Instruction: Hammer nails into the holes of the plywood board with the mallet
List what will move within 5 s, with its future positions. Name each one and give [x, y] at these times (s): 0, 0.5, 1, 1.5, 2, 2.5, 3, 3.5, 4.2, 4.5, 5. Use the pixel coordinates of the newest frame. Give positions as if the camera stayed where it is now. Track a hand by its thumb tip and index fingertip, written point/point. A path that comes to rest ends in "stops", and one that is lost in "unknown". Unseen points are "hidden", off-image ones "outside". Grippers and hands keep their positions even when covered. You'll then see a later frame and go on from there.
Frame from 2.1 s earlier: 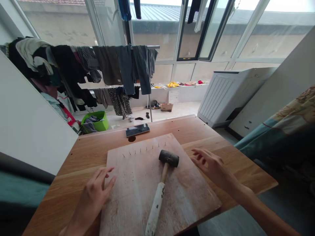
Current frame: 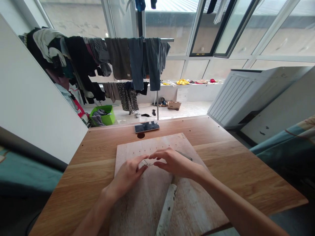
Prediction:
plywood board: [165, 187] [159, 190] [109, 198] [139, 193] [168, 186] [167, 177] stops
black rubber mallet with white handle: [173, 186] [173, 186] [173, 186] [173, 186] [186, 184] [198, 180] [210, 180] [207, 180] [216, 178] [216, 176] [212, 169]
steel nail: hidden [136, 167] [136, 167] [136, 167] [136, 167] [153, 155] [168, 144] [182, 140] [183, 142] stops
left hand: [146, 165]/[150, 158] [116, 206]/[117, 188] [62, 198]/[62, 188] [102, 200]/[106, 188] [130, 179]/[134, 173] [144, 161]/[145, 163] [166, 145]/[169, 147] [181, 140]/[184, 141] [182, 142]/[187, 137] stops
right hand: [155, 163]/[148, 162] [204, 173]/[199, 164] [157, 189]/[151, 174] [180, 173]/[181, 174] [184, 172]/[189, 182] [192, 169]/[195, 174] [205, 165]/[206, 170] [201, 167]/[198, 165] [205, 162]/[202, 161] [204, 164]/[203, 154] [203, 157]/[203, 146]

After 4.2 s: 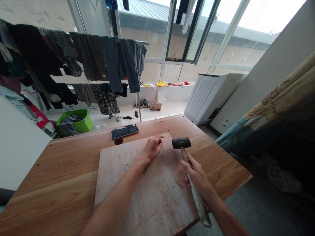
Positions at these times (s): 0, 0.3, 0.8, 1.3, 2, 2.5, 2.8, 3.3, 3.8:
black rubber mallet with white handle: [190, 174] [190, 172] [188, 166] [181, 167] [183, 172] [184, 172] [184, 171] [182, 168] [176, 169]
steel nail: [146, 170] [146, 170] hidden hidden hidden [157, 142] [157, 144] stops
left hand: [161, 144]/[165, 138] [163, 144]/[165, 140] [163, 145]/[164, 138] [163, 145]/[164, 135] [145, 172]/[154, 169] [157, 143]/[158, 143] [156, 145]/[157, 144] [155, 145]/[157, 140] [154, 146]/[155, 138]
right hand: [181, 161]/[179, 159] [180, 162]/[179, 152] [178, 156]/[179, 145] [173, 158]/[174, 146] [177, 161]/[177, 150] [177, 160]/[177, 151] [177, 160]/[177, 150] [174, 157]/[174, 145] [169, 161]/[168, 149]

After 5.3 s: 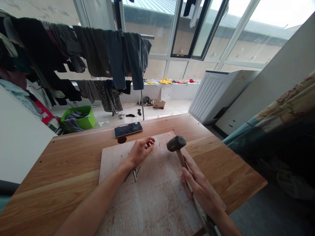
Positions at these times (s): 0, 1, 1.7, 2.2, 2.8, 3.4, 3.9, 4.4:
black rubber mallet with white handle: [188, 177] [172, 173] [183, 181] [183, 181] [183, 181] [182, 181] [177, 178] [167, 172]
left hand: [153, 146]/[155, 144] [150, 148]/[156, 140] [133, 174]/[142, 173] [140, 178]/[146, 180] [146, 172]/[147, 175] [147, 147]/[148, 146] [147, 148]/[148, 147] [143, 149]/[147, 141]
right hand: [183, 167]/[182, 155] [166, 165]/[166, 153] [179, 178]/[175, 164] [178, 177]/[176, 164] [178, 177]/[175, 163] [178, 176]/[175, 163] [171, 170]/[169, 157] [161, 167]/[160, 153]

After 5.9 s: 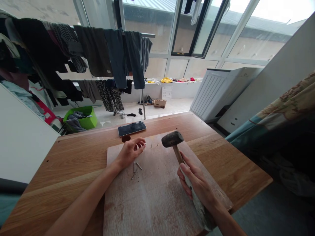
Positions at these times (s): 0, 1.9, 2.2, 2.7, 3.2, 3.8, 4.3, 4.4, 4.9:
black rubber mallet with white handle: [185, 171] hidden [175, 182] [175, 181] [175, 180] [175, 180] [162, 172] [161, 172] [166, 179]
steel nail: [134, 167] hidden hidden [137, 149] stops
left hand: [144, 147]/[146, 145] [140, 159]/[141, 155] [137, 169]/[139, 168] [134, 151]/[135, 153] [138, 151]/[140, 152] [139, 150]/[141, 149] [139, 150]/[139, 149] [138, 150]/[137, 149] [131, 160]/[134, 154]

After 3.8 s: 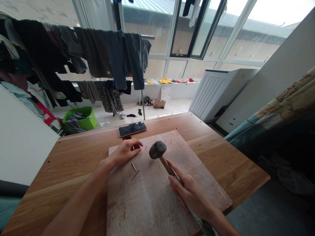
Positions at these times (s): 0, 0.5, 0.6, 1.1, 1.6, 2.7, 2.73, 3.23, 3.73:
black rubber mallet with white handle: [176, 179] [163, 171] [162, 171] [167, 177] [170, 179] [165, 176] [164, 175] [156, 173] hidden
steel nail: [134, 167] [134, 167] [134, 167] [134, 167] hidden [134, 150] [134, 150] [133, 151] hidden
left hand: [141, 149]/[142, 149] [140, 150]/[140, 148] [139, 150]/[138, 149] [132, 159]/[135, 154] [132, 163]/[132, 164] [135, 151]/[135, 150] [135, 151]/[135, 150] [134, 153]/[136, 147] [130, 160]/[127, 157]
right hand: [169, 176]/[165, 162] [156, 166]/[153, 152] [154, 167]/[152, 153] [159, 173]/[156, 158] [163, 175]/[159, 161] [157, 172]/[154, 158] [156, 171]/[153, 157] [149, 170]/[146, 155] unknown

